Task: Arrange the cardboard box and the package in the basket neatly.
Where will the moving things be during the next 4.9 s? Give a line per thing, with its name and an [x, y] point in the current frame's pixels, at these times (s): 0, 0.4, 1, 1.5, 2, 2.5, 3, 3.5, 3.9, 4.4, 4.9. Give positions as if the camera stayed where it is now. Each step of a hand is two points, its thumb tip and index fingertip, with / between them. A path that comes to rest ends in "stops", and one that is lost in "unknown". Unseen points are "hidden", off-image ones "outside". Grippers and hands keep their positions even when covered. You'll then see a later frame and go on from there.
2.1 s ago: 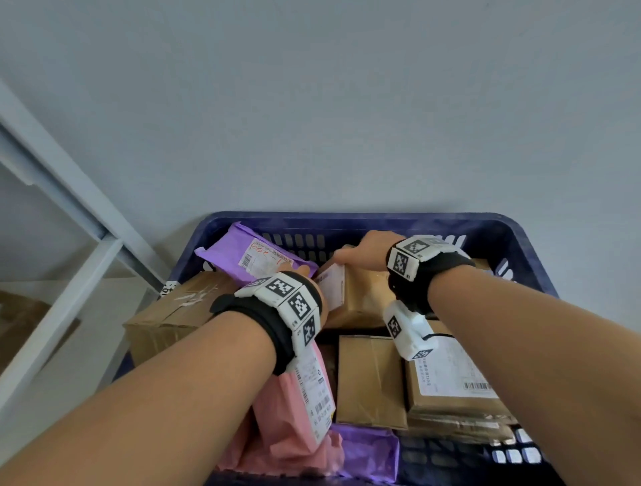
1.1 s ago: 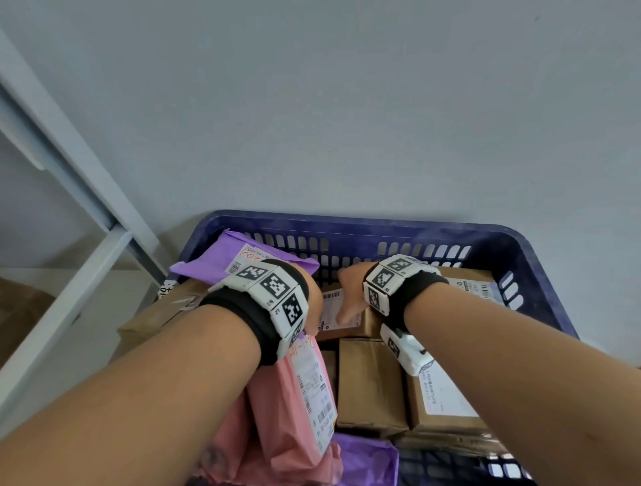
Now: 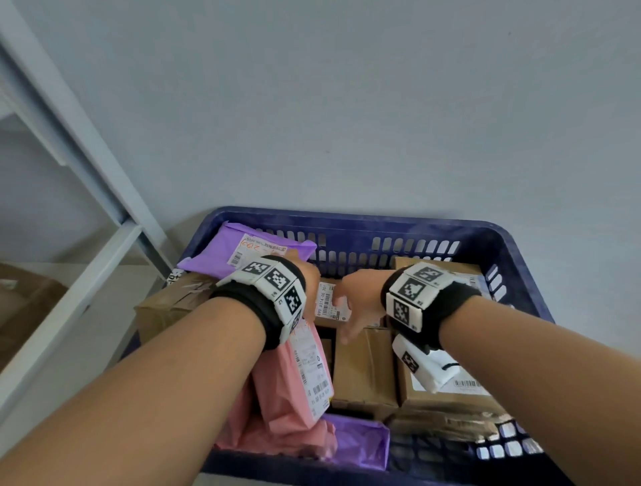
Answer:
cardboard box with blue-marked label: [365, 369] [349, 375] [364, 353] [385, 258] [371, 253] [371, 238] [388, 229] [400, 221] [375, 212] [371, 263] [347, 225]
pink package: [294, 376] [292, 377] [293, 386] [297, 385] [323, 391] [323, 391] [323, 391] [323, 391] [323, 391] [323, 391] [315, 379]
left hand: [309, 319]/[298, 304] [305, 307]/[294, 304] [305, 301]/[297, 299] [318, 310]/[318, 260] [336, 284]/[325, 222] [347, 198]/[339, 223] [328, 247]/[343, 209] [403, 228]/[388, 208] [384, 202]/[355, 196] [379, 209]/[366, 214] [327, 334]/[304, 311]
right hand: [341, 339]/[336, 302] [343, 382]/[325, 332] [355, 351]/[328, 286] [379, 202]/[405, 229] [409, 185]/[403, 237] [375, 283]/[367, 175] [384, 262]/[399, 165] [394, 178]/[449, 171] [421, 234]/[426, 186] [417, 296]/[390, 188] [370, 274]/[388, 184]

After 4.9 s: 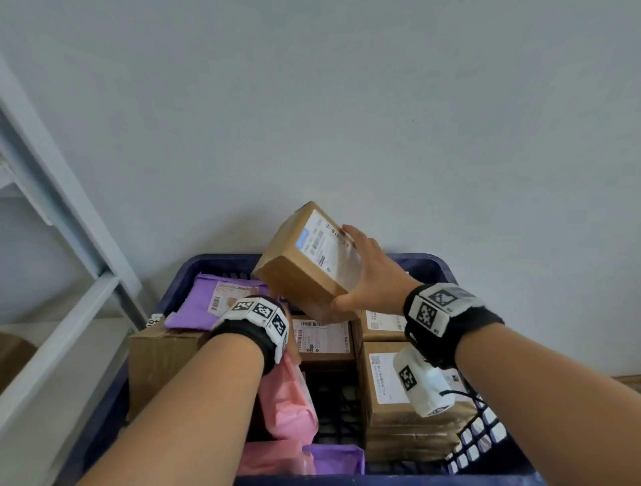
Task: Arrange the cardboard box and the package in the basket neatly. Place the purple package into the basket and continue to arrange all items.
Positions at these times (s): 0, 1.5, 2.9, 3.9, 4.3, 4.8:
cardboard box with blue-marked label: [311, 263] [313, 317] stops
purple package with white label: [220, 302] [220, 302] [247, 304] [228, 292] [239, 309] [250, 284]
large taped cardboard box: [162, 361] [162, 361] hidden [191, 389] [206, 385] [211, 357]
pink package: [288, 398] [267, 393] [271, 391] [260, 387] [270, 393] [285, 375]
left hand: [300, 365]/[278, 347] [277, 331]/[270, 324] [237, 298]/[238, 304] [211, 310]/[194, 320] [249, 341]/[218, 313] [229, 312]/[222, 308]
right hand: [332, 302]/[341, 227] [310, 338]/[306, 313] [284, 340]/[283, 352] [273, 325]/[282, 343] [257, 349]/[280, 366] [304, 295]/[307, 313]

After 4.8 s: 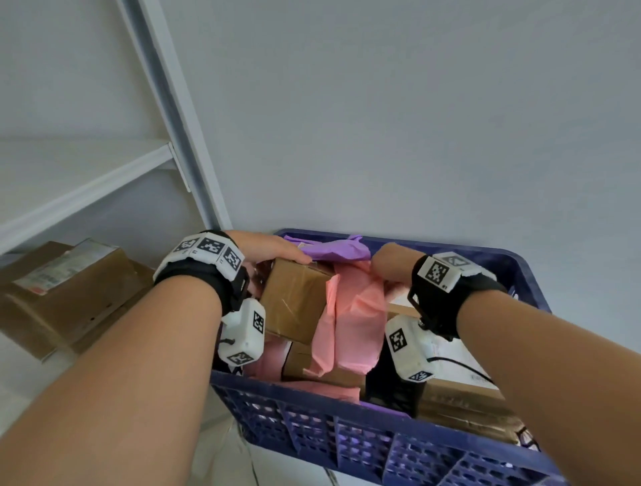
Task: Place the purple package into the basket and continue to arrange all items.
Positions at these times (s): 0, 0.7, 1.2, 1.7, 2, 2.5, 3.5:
purple package with white label: [329, 248] [467, 244] [454, 248] [444, 246] stops
large taped cardboard box: [294, 299] [447, 302] [431, 303] stops
pink package: [353, 319] [517, 316] [505, 316] stops
flat cardboard box with white label: [320, 366] [320, 366] [320, 366] [320, 366] [320, 366] [320, 366] [314, 338]
left hand: [310, 267]/[304, 267] [455, 255]/[438, 253] [445, 247]/[414, 223] [399, 243]/[400, 258] [338, 268]/[336, 272] [310, 310]/[312, 313] [295, 348]/[316, 307]
right hand: [373, 264]/[375, 279] [528, 263]/[529, 271] [501, 226]/[502, 221] [428, 230]/[423, 237] [355, 275]/[351, 281] [334, 369]/[331, 346] [310, 331]/[326, 313]

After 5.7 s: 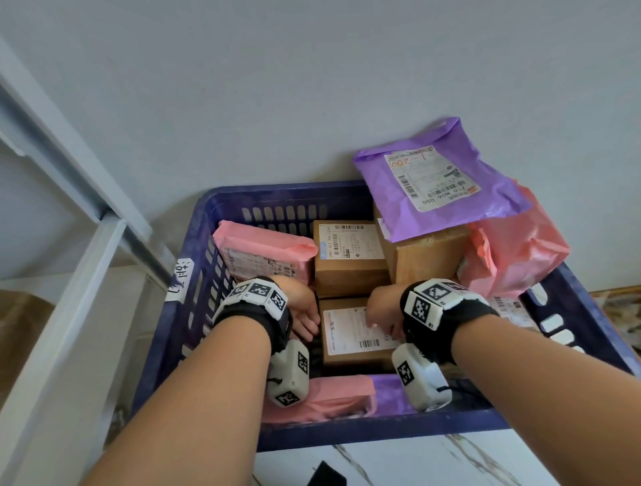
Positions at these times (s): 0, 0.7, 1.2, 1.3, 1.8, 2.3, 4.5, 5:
flat cardboard box with white label: [359, 332] [344, 343] stops
pink package with white label: [264, 255] [272, 256] [269, 274] [272, 296] [281, 325] stops
small cardboard box with white label: [267, 314] [267, 314] [267, 314] [267, 314] [267, 314] [270, 260] hidden hidden
left hand: [312, 321]/[317, 332] [238, 251]/[239, 248] [238, 233]/[249, 219] [241, 237]/[257, 223] [269, 279]/[256, 274] [263, 266]/[258, 269] unknown
right hand: [370, 320]/[375, 319] [297, 293]/[299, 299] [278, 297]/[297, 273] [268, 305]/[292, 290] [285, 306]/[292, 313] [274, 277]/[280, 279] unknown

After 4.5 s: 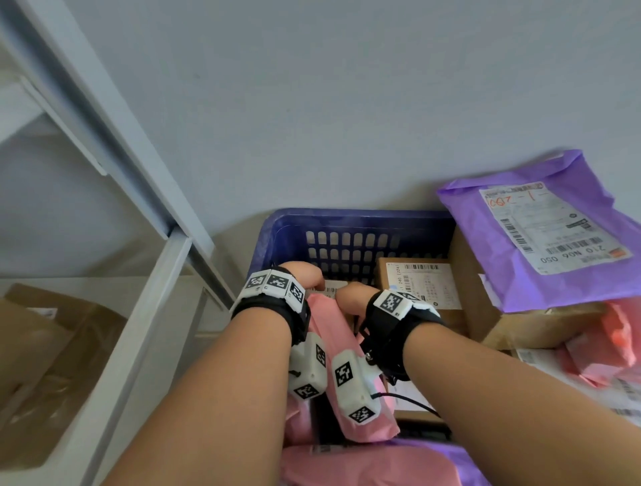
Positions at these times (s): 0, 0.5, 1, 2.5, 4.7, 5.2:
purple package with white label: [551, 230] [551, 230] [551, 230] [551, 230] [551, 230] [528, 224]
small cardboard box with white label: hidden hidden [342, 273] [403, 263] [464, 393] [464, 393]

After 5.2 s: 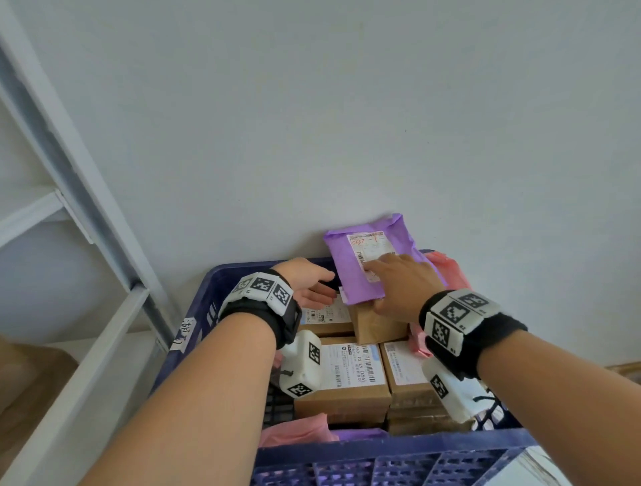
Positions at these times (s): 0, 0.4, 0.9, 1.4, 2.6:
purple package with white label: [376, 258] [382, 255] [398, 264] stops
pink package with white label: hidden hidden [251, 348] [246, 342] [260, 375]
left hand: [335, 277]/[332, 284] [347, 280]/[345, 289] [221, 286]/[224, 284] [220, 294]/[218, 293] [223, 287]/[219, 286]
right hand: [369, 302]/[362, 268] [352, 291]/[368, 289] [259, 309]/[270, 306] [254, 365]/[269, 336] [251, 363]/[247, 339]

